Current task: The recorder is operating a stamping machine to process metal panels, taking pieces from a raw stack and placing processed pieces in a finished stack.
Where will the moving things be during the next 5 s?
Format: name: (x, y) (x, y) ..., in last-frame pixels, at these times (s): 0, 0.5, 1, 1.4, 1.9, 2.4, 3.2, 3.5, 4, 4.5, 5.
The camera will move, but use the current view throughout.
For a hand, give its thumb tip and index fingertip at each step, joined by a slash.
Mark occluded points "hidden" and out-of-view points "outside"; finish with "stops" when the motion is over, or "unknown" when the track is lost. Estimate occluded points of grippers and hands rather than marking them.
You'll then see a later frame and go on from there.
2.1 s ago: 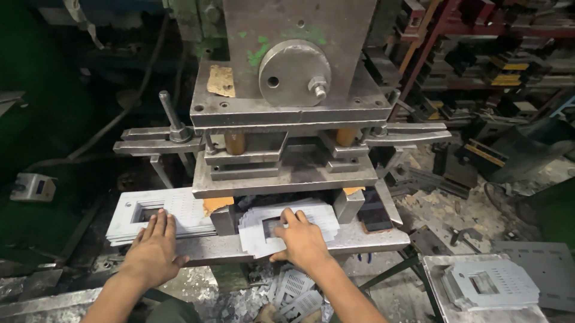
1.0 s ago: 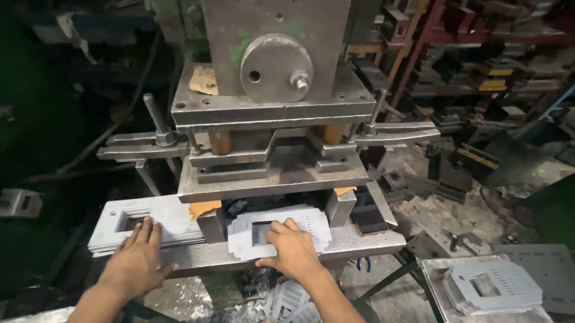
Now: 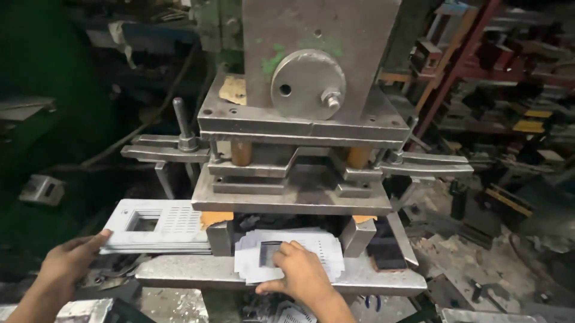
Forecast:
white slotted metal panel: (160, 223) (109, 228) (297, 192) hidden hidden hidden hidden hidden (301, 238) (292, 251) (292, 251)
white slotted metal panel: hidden (161, 224) (161, 224) (161, 224) (161, 224) (161, 224) (161, 224) (161, 224) (161, 224) (158, 236) (142, 300)
left hand: (103, 233)/(95, 244) (33, 266)/(45, 262) (232, 200)/(244, 201) (179, 199)/(188, 196) (198, 258)/(161, 216) (198, 255)/(163, 217) (199, 257)/(163, 216) (200, 259)/(164, 217) (193, 261)/(160, 216) (132, 254)/(146, 232) outside/(131, 298)
right hand: (259, 296)/(277, 268) (254, 270)/(267, 257) (298, 212)/(290, 208) (306, 168)/(294, 170) (311, 172)/(302, 166) (314, 173)/(303, 166) (314, 173)/(303, 166) (314, 173)/(303, 165) (321, 263)/(315, 268) (296, 291)/(287, 314) (268, 317)/outside

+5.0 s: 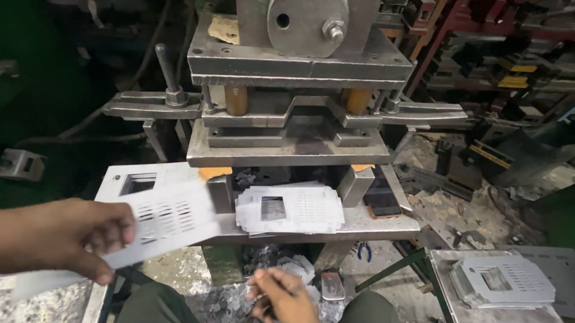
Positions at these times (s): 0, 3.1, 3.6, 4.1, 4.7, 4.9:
white slotted metal panel: (135, 231) hidden (290, 149) (286, 204) (285, 209) (285, 209)
white slotted metal panel: (155, 180) (155, 180) (155, 180) (119, 184) (281, 162) (292, 142)
right hand: (261, 272)/(251, 280) (304, 133)/(298, 128) (311, 164)/(305, 168) (308, 222)/(297, 235) (287, 207)/(279, 200) (299, 179)/(288, 181)

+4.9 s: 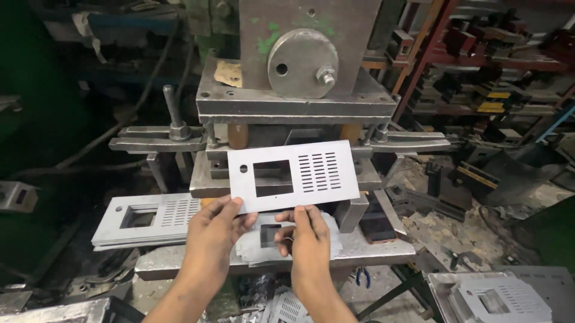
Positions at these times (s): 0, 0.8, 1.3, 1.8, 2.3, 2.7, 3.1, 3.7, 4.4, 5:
white slotted metal panel: (293, 175) hidden hidden hidden hidden hidden hidden (289, 242) (284, 244) (284, 244)
white slotted metal panel: (151, 217) (151, 217) (151, 217) (151, 217) (151, 217) (151, 217) (151, 217) (151, 217) (127, 233) (77, 244)
white slotted metal panel: hidden hidden hidden hidden hidden hidden hidden hidden (130, 235) (141, 232)
left hand: (235, 202)/(241, 199) (214, 202)/(227, 202) (175, 234)/(153, 221) (192, 253)/(152, 219) (191, 253)/(152, 218) (192, 252)/(155, 216) (191, 252)/(153, 216) (183, 246)/(153, 222) (57, 255)/(62, 258) (1, 285)/(23, 282)
right hand: (300, 209)/(289, 211) (296, 157)/(287, 156) (305, 165)/(296, 160) (303, 166)/(293, 163) (302, 165)/(292, 163) (305, 167)/(294, 163) (304, 160)/(295, 157) (311, 264)/(305, 266) (307, 292)/(297, 305) (305, 297)/(296, 308)

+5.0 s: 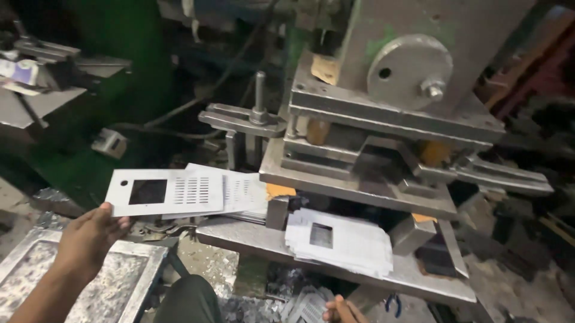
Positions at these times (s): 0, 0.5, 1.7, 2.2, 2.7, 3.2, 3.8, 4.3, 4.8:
white slotted metal panel: (165, 191) (360, 193) hidden hidden hidden hidden hidden (342, 242) (344, 238)
white slotted metal panel: (211, 194) (211, 194) (211, 194) (215, 196) (217, 194) (217, 194) (216, 197) (248, 201) (363, 169)
left hand: (107, 209)/(119, 211) (300, 189)/(313, 197) (157, 251)/(166, 250) (155, 215)/(169, 224) (163, 217)/(169, 219) (168, 217)/(173, 215) (165, 227)/(169, 222) (181, 220)/(192, 220) (313, 183)/(324, 190)
right hand: (340, 298)/(328, 306) (363, 223)/(349, 217) (376, 181)/(370, 168) (373, 180)/(368, 169) (369, 179)/(359, 170) (371, 178)/(362, 170) (372, 173)/(368, 163) (362, 268)/(356, 267) (369, 201)/(358, 193)

